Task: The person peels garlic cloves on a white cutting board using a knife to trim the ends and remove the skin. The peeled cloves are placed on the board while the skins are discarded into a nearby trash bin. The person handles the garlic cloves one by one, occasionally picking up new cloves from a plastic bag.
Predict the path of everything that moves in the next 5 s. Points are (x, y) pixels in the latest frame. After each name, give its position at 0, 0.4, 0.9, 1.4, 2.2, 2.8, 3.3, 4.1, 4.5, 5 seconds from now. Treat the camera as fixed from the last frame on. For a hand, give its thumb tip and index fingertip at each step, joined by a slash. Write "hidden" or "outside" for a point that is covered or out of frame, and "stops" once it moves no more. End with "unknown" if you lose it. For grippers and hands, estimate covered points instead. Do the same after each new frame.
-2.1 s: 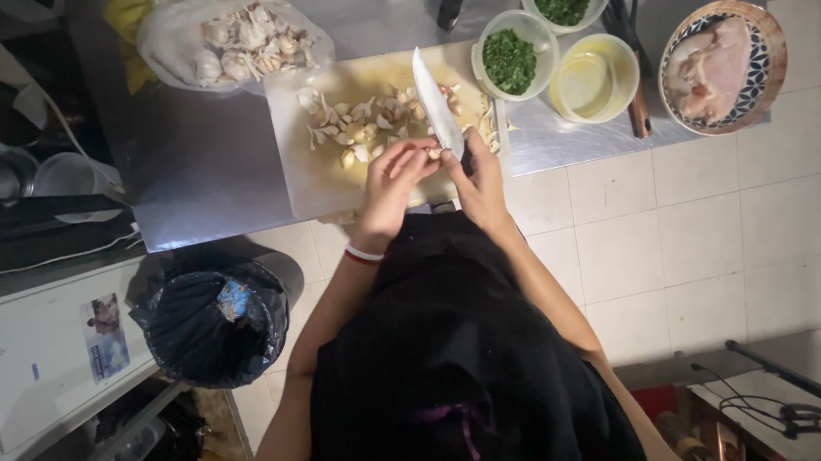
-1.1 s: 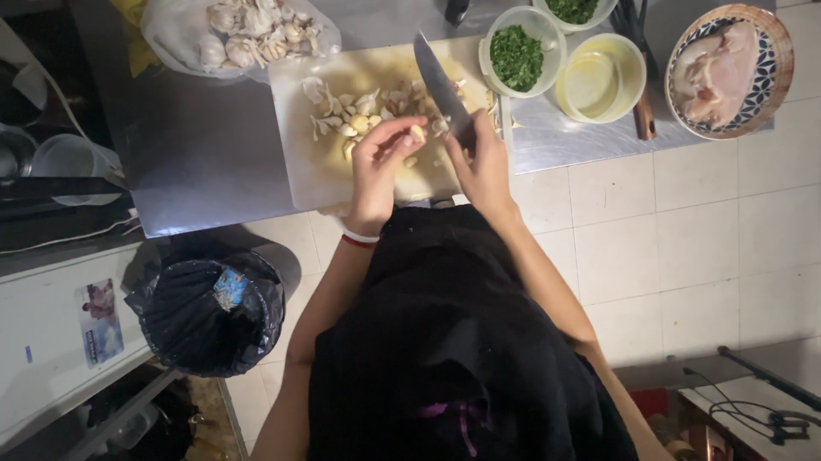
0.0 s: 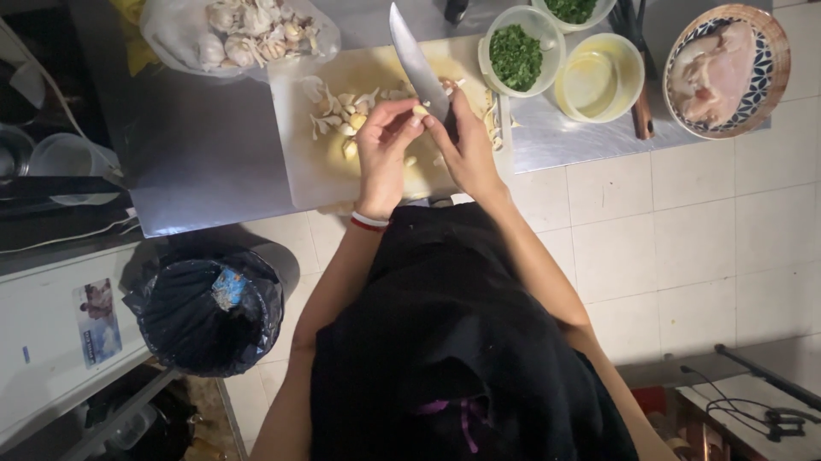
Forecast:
right hand: (425, 117)/(435, 83) (425, 118)/(435, 86) (425, 123)/(435, 109) (423, 116)/(437, 110) (416, 126)/(434, 113) (423, 118)/(429, 104) (437, 120)/(447, 114) (416, 127)/(436, 117) stops

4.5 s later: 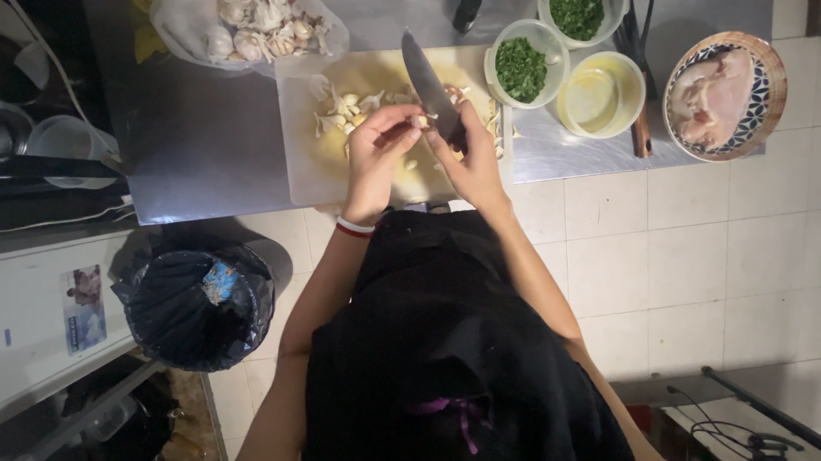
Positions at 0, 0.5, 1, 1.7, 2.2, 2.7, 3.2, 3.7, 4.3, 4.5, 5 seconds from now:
kitchen knife: (432, 96) (428, 85) (419, 83) (428, 78) (429, 86) (441, 76) (452, 66) (452, 59) (456, 72) (459, 72) (454, 79)
garlic clove: (422, 122) (419, 129) (416, 123) (420, 117) (425, 116) (429, 103) (418, 86) (387, 138) hidden hidden hidden
left hand: (425, 130)/(421, 107) (423, 135)/(419, 123) (422, 127)/(413, 123) (428, 118)/(406, 128) (430, 128)/(412, 122) (440, 115)/(434, 95) (424, 88)/(424, 74) (385, 146)/(391, 136) (409, 165)/(417, 163) (350, 168)/(353, 165) (316, 155)/(319, 137)
right hand: (425, 134)/(442, 122) (419, 135)/(437, 121) (407, 125)/(423, 106) (415, 119)/(430, 97) (420, 117)/(429, 110) (440, 102)/(448, 101) (448, 95)/(458, 101) (448, 85)/(466, 98) (442, 102)/(463, 100) (449, 101)/(464, 104) (450, 125)/(463, 121)

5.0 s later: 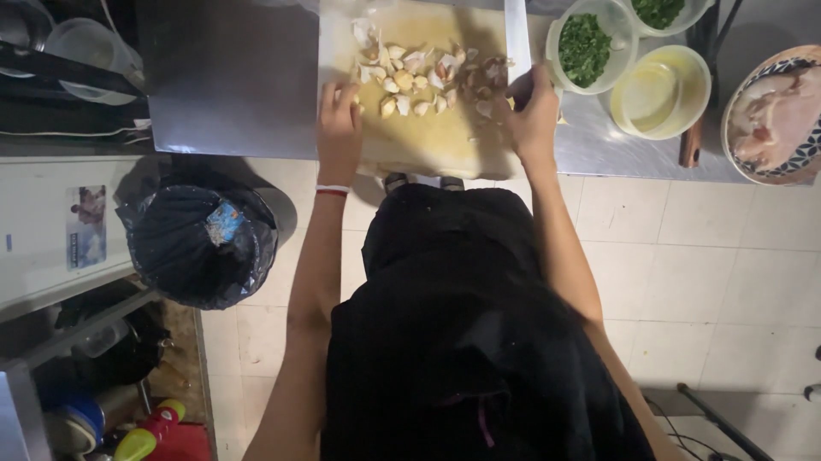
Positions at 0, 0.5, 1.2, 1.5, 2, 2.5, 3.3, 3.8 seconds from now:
kitchen knife: (517, 46) (487, 60) (441, 92) (450, 90) (461, 82) (476, 81) (483, 67) (498, 44)
garlic clove: (387, 106) (387, 104) (444, 124) (455, 124) (464, 120) (475, 112) (463, 86) (433, 46)
left hand: (352, 106)/(359, 87) (381, 105)/(389, 100) (449, 124)/(448, 116) (460, 121)/(460, 113) (472, 112)/(473, 105) (476, 105)/(479, 92) (472, 81)/(467, 65) (432, 41)/(432, 25)
right hand: (502, 97)/(517, 95) (477, 114)/(491, 98) (441, 139)/(460, 99) (451, 137)/(474, 101) (460, 131)/(489, 97) (480, 118)/(503, 116) (487, 100)/(508, 100) (496, 78)/(519, 80)

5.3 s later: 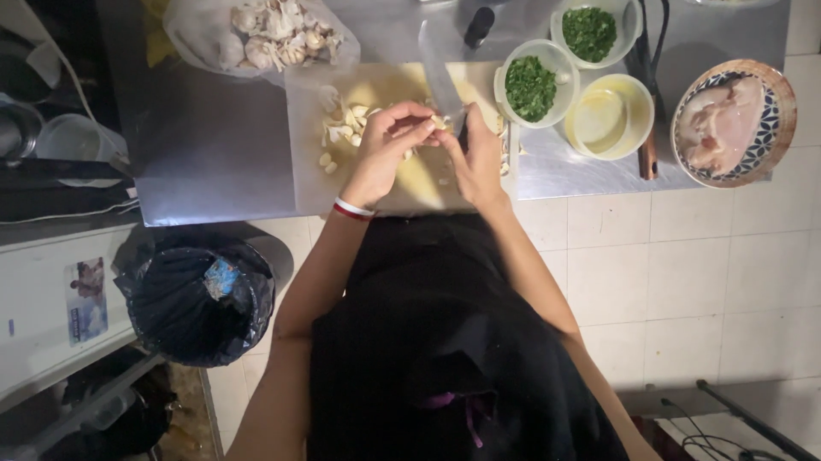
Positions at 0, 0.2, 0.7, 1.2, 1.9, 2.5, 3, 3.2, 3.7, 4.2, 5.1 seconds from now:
kitchen knife: (444, 92) (445, 93) (446, 92) (451, 93) (454, 93) (455, 84) (435, 100) (429, 108) (431, 115) (450, 115) (441, 124)
garlic clove: (437, 123) (438, 123) (441, 125) (443, 129) (438, 134) (423, 125) (430, 130) (429, 133) (432, 141) (443, 149) (439, 157)
left hand: (435, 123)/(437, 115) (433, 124)/(435, 115) (438, 127)/(438, 118) (440, 134)/(440, 119) (441, 140)/(438, 118) (421, 128)/(424, 114) (430, 134)/(429, 122) (428, 137)/(427, 123) (433, 145)/(431, 135) (435, 144)/(442, 129) (437, 153)/(443, 136)
right hand: (435, 132)/(458, 113) (439, 131)/(460, 113) (445, 134)/(461, 121) (450, 132)/(460, 129) (450, 133)/(448, 131) (451, 129)/(463, 123) (437, 142)/(451, 130) (433, 142)/(444, 129) (439, 148)/(447, 131) (446, 144)/(448, 135) (437, 155)/(437, 148)

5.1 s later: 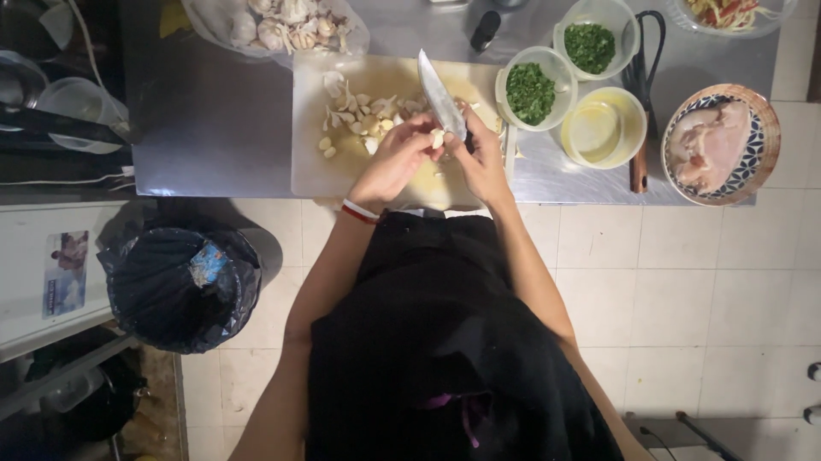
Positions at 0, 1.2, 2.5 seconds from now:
kitchen knife: (443, 102) (444, 102) (472, 80)
garlic clove: (437, 138) (440, 129) (319, 134)
left hand: (436, 137)/(444, 121) (444, 137)/(444, 124) (320, 136)/(319, 128)
right hand: (436, 133)/(437, 127) (445, 127)/(444, 131) (464, 124)/(480, 120)

